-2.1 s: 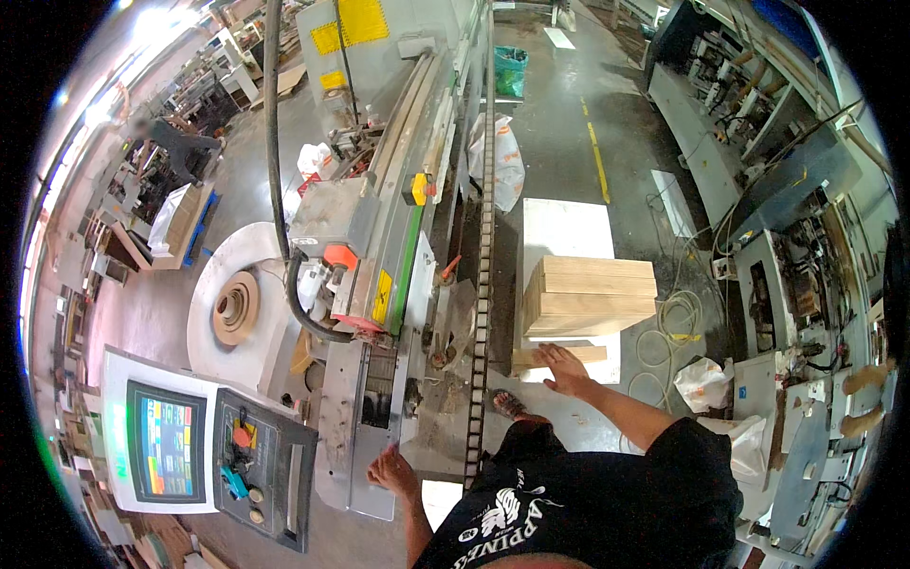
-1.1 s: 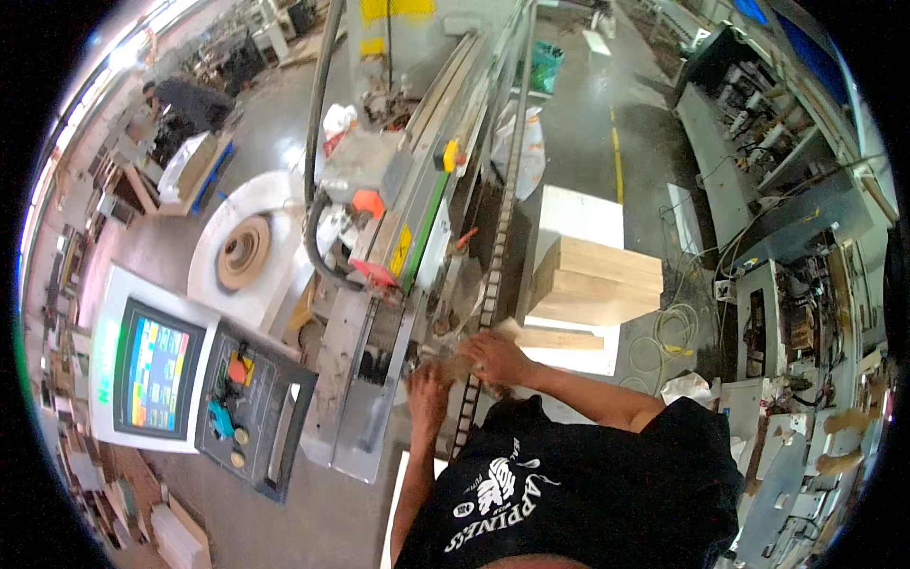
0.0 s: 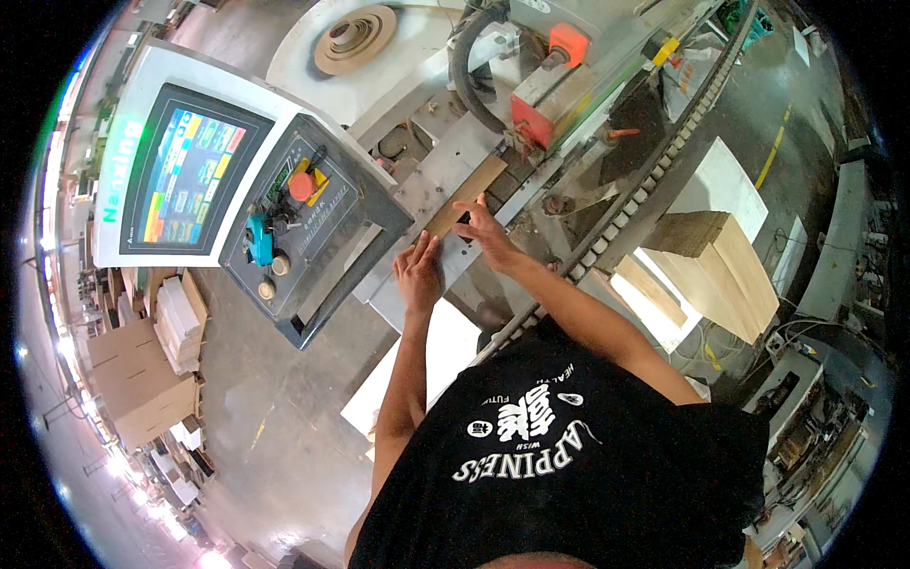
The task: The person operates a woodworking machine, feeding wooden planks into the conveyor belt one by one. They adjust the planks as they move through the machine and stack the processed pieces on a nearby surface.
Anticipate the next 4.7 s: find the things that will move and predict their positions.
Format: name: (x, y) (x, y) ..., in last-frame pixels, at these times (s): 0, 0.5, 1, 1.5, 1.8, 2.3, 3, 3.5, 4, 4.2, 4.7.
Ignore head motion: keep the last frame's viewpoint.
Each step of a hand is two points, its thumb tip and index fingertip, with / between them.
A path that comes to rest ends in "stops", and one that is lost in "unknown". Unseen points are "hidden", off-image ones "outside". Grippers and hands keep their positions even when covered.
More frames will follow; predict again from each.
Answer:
narrow wooden plank: (464, 198) (492, 168) hidden hidden hidden hidden hidden hidden hidden hidden hidden
narrow wooden plank: (651, 289) (651, 289) (651, 289) (643, 273) (640, 276) (533, 248) (462, 199) (463, 200) (497, 165) (499, 161) hidden
left hand: (435, 256)/(436, 237) (465, 215)/(475, 186) (453, 225)/(450, 218) (430, 275)/(427, 269) (510, 265)/(506, 254) (519, 267)/(511, 238) (447, 233)/(433, 221) (431, 258)/(433, 240) (460, 213)/(469, 191) (474, 189)/(482, 177) (438, 272)/(440, 262)
right hand: (456, 225)/(453, 200) (487, 187)/(485, 169) (592, 280)/(598, 252) (643, 291)/(651, 271) (647, 285)/(649, 274) (567, 264)/(569, 233) (461, 217)/(464, 199) (458, 223)/(457, 200) (482, 187)/(484, 174) (505, 219)/(510, 195) (618, 300)/(638, 271)

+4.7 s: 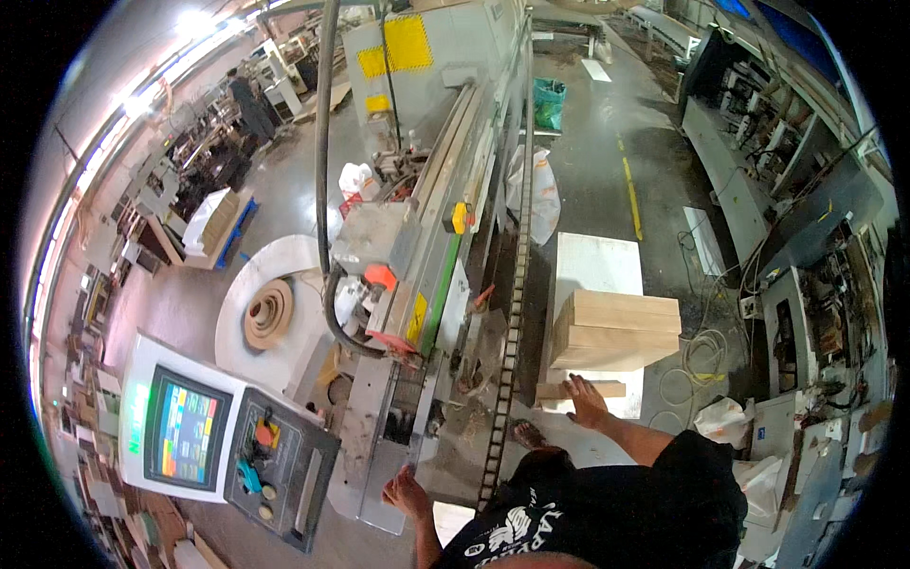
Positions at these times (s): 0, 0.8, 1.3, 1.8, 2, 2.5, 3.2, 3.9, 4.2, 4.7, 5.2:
narrow wooden plank: (583, 390) (525, 420) (414, 418) (392, 415) (395, 409) (401, 378) hidden hidden hidden hidden hidden
narrow wooden plank: hidden (584, 389) (584, 389) (584, 389) (584, 389) (584, 389) (575, 390) (495, 430) (408, 427) (385, 428) (390, 405)
left hand: (405, 475)/(403, 468) (505, 440)/(497, 423) (411, 451)/(395, 444) (392, 462)/(386, 454) (394, 462)/(388, 450) (400, 414)/(395, 400) (410, 456)/(406, 454) (491, 442)/(472, 422) (419, 458)/(398, 455) (391, 467)/(374, 461) (392, 457)/(384, 442)
right hand: (566, 414)/(564, 383) (546, 425)/(528, 408) (426, 436)/(422, 410) (387, 435)/(387, 415) (388, 428)/(386, 412) (403, 397)/(403, 389) (578, 403)/(580, 381) (510, 432)/(497, 415) (441, 425)/(433, 405) (392, 446)/(390, 426) (394, 422)/(392, 408)

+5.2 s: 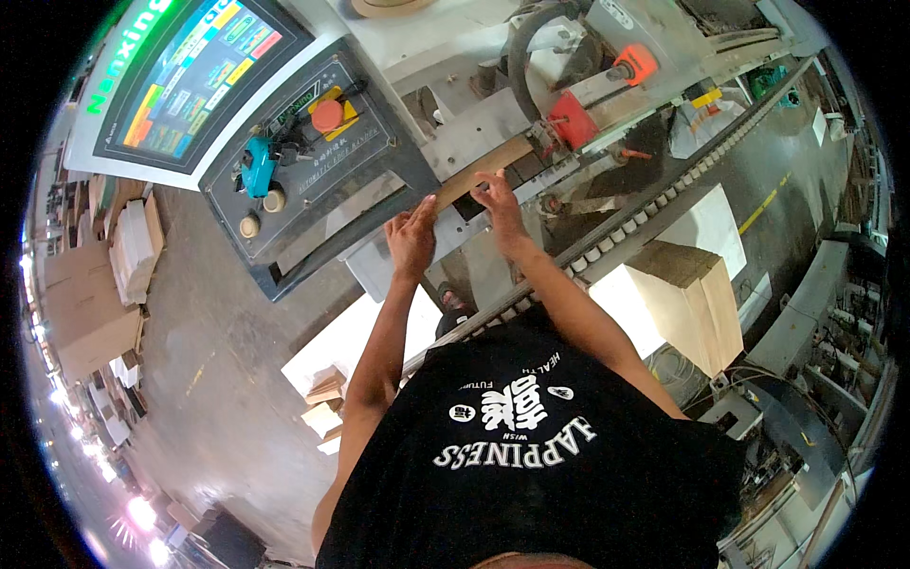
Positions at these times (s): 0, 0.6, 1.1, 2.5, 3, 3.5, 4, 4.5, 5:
narrow wooden plank: (481, 171) (512, 149) hidden hidden hidden hidden hidden hidden hidden
stack of wooden planks: (684, 317) (684, 317) (684, 317) (669, 310) (651, 305) (640, 320) (644, 331) (655, 337) (655, 337)
narrow wooden plank: hidden hidden hidden hidden hidden hidden hidden (658, 335) (471, 212)
left hand: (429, 219)/(435, 199) (492, 173)/(491, 155) (459, 190)/(449, 175) (612, 239)/(612, 230) (584, 254)/(594, 240) (582, 248)/(580, 244) (622, 308)/(618, 282) (645, 338)/(665, 326) (448, 239)/(436, 217)
right hand: (473, 191)/(474, 172) (517, 218)/(522, 197) (597, 356)/(595, 353) (673, 333)/(663, 315) (664, 332)/(652, 318) (656, 342)/(641, 329) (650, 349)/(641, 332) (637, 365)/(632, 355) (596, 334)/(596, 326)

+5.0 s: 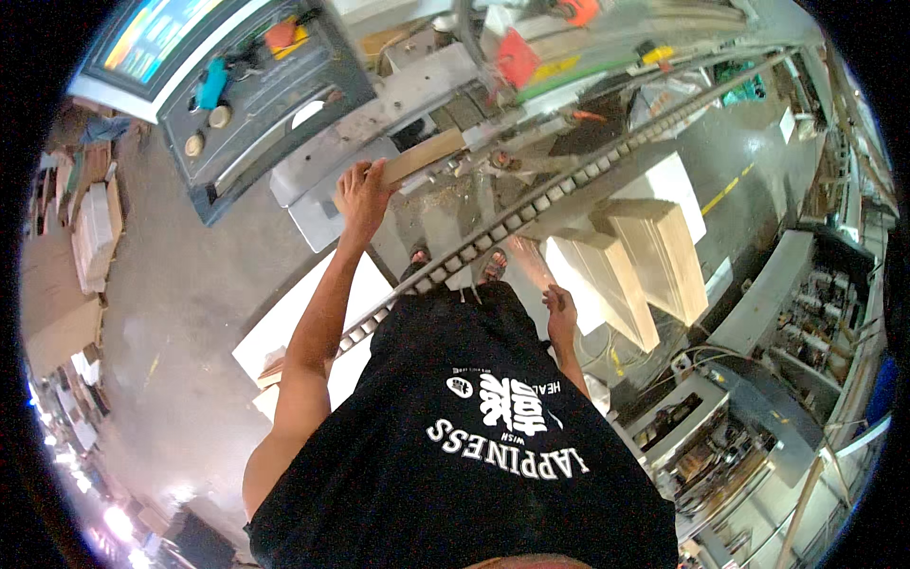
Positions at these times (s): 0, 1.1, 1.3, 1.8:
narrow wooden plank: (418, 158) (439, 114) (453, 105) hidden
left hand: (394, 186)/(383, 161) (386, 165)/(396, 147) (416, 138)/(425, 122) (410, 126)/(414, 121)
right hand: (551, 293)/(551, 286) (470, 118)/(447, 113) (465, 110)/(456, 102) (564, 250)/(584, 218)

